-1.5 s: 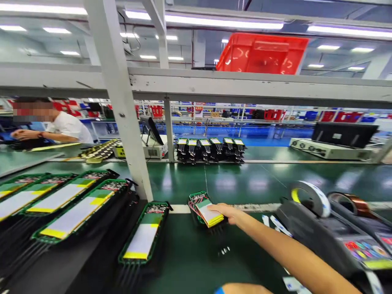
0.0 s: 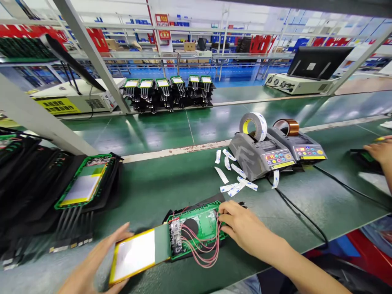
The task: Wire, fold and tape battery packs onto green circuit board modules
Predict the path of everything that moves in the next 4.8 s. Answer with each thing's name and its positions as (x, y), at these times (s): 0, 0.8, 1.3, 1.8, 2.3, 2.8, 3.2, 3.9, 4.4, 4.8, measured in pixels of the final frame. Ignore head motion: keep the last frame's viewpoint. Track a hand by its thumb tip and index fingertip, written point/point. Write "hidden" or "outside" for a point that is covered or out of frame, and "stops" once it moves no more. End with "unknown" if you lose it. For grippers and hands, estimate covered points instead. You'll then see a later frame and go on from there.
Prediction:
green circuit board module: (195, 231) (196, 234) (197, 227) (198, 225) (199, 225) (200, 222) (202, 220) (189, 229) (181, 225) (183, 225)
white double-sided tape strip: (276, 179) (276, 179) (276, 179) (276, 179) (276, 179) (276, 179) (275, 176) (209, 229) (208, 231) (206, 222)
left hand: (122, 270)/(123, 229) (220, 223)/(216, 229) (196, 202)/(197, 214) (179, 250)/(197, 247) (177, 248)/(203, 241) (190, 247)/(199, 242) (194, 244)/(199, 233) (192, 247)/(201, 244) (191, 243)/(200, 239) (190, 246)/(198, 243)
right hand: (223, 226)/(221, 228) (224, 228)/(221, 230) (224, 217)/(218, 225) (223, 224)/(216, 231) (226, 239)/(226, 232) (222, 245)/(225, 235) (282, 174)/(276, 178) (203, 237)/(204, 228) (203, 236)/(201, 224) (203, 232)/(199, 207)

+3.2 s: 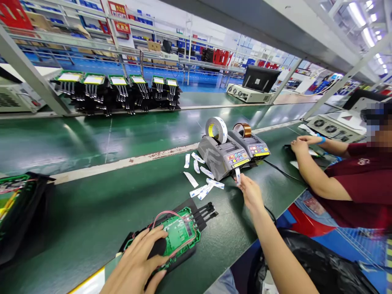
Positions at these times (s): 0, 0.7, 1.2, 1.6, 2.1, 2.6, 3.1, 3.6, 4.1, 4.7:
green circuit board module: (167, 239) (163, 250) (160, 250) (161, 249) (162, 250) (164, 248) stops
white double-sided tape strip: (238, 175) (172, 248) (171, 249) (168, 240) (168, 246) (171, 243) (170, 241) (170, 245) stops
left hand: (161, 269)/(167, 253) (158, 274)/(169, 266) (156, 271)/(168, 261) (154, 274)/(166, 266) (156, 275)/(166, 271) (158, 272)/(167, 269) (158, 269)/(169, 264) (158, 275)/(166, 270) stops
right hand: (242, 173)/(238, 177) (171, 257)/(172, 246) (172, 255)/(169, 242) (172, 251)/(166, 223) (165, 229)/(159, 217) (169, 232)/(170, 234) (162, 234)/(169, 235) (164, 234)/(170, 231) (165, 238)/(171, 235) (168, 249)/(173, 248)

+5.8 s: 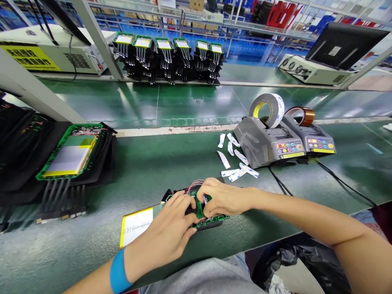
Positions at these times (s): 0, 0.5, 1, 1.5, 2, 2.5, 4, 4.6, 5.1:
white double-sided tape strip: (207, 205) (207, 200) (207, 172) hidden hidden hidden hidden hidden hidden
left hand: (192, 227)/(200, 226) (193, 226)/(199, 228) (192, 226)/(199, 227) (194, 225)/(200, 226) (195, 225)/(200, 226) (204, 201)/(206, 176) (187, 200)/(203, 193) (185, 207)/(198, 197) (160, 224)/(173, 199)
right hand: (209, 217)/(212, 218) (215, 205)/(218, 209) (209, 163)/(209, 164) (213, 233)/(209, 221) (212, 242)/(200, 215) (219, 199)/(213, 187) (218, 192)/(210, 188) (212, 216)/(204, 194) (209, 221)/(203, 196)

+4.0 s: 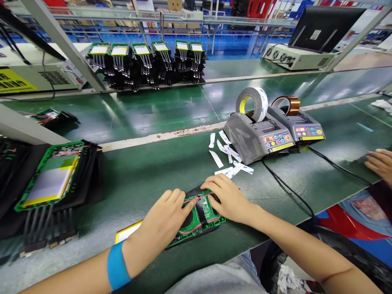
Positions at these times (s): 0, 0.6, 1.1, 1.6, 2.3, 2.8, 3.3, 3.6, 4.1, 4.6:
green circuit board module: (192, 217) (190, 217) (188, 220) (185, 222) (190, 220) (191, 220) (189, 224) (190, 221) stops
silver battery pack with yellow edge: (134, 237) (134, 237) (134, 238) (155, 231) (188, 220) (205, 212) (206, 209) (206, 207) stops
left hand: (180, 210)/(196, 198) (178, 216)/(191, 203) (151, 240)/(162, 212) unknown
right hand: (211, 196)/(202, 192) (206, 223)/(197, 200) (203, 229)/(196, 202) (200, 223)/(192, 203) (184, 259)/(187, 200) (211, 234)/(213, 190) (209, 231)/(213, 188) (212, 228)/(213, 188) (208, 222)/(210, 184) (211, 231)/(212, 188)

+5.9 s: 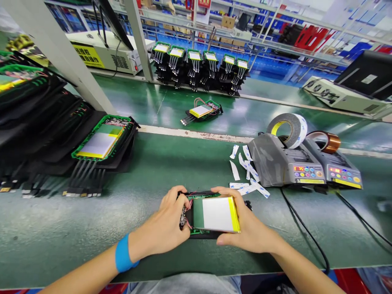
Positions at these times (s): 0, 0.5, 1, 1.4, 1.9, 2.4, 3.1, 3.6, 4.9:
silver battery pack with yellow edge: (216, 215) (214, 212) (210, 212) (211, 212) (211, 212) (213, 212) (211, 212) (210, 212) (206, 214)
left hand: (182, 223)/(188, 211) (181, 221)/(189, 203) (183, 221)/(189, 200) (187, 217)/(193, 208) (186, 219)/(192, 222) (190, 220)/(191, 220) (185, 207)/(192, 194) (185, 206)/(194, 192) (188, 217)/(192, 192)
right hand: (219, 241)/(220, 196) (214, 228)/(211, 201) (212, 229)/(208, 202) (212, 229)/(208, 202) (213, 229)/(209, 202) (213, 230)/(210, 202) (211, 230)/(208, 203) (211, 230)/(208, 203) (204, 245)/(199, 204)

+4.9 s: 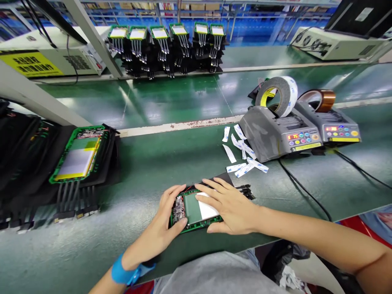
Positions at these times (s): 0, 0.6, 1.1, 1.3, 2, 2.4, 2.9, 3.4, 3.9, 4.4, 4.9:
amber tape strip: hidden hidden hidden hidden (215, 157) (169, 175) (178, 178) (179, 182) (189, 189) (190, 180) (193, 203)
left hand: (187, 214)/(186, 189) (179, 220)/(189, 193) (179, 193)/(180, 182) (180, 187)/(182, 181) (178, 199)/(189, 192) (181, 198)/(186, 196) (179, 200)/(186, 197) (183, 205)/(186, 198) (198, 240)/(186, 200) (194, 231)/(187, 199) (193, 230)/(188, 200)
right hand: (208, 236)/(196, 198) (208, 235)/(197, 201) (358, 149)/(352, 149) (361, 147)/(351, 151) (221, 184)/(220, 164) (184, 192)/(174, 181) (196, 193)/(182, 186) (200, 196)/(181, 190) (204, 200)/(191, 197) (202, 191)/(197, 185) (192, 200)/(196, 197)

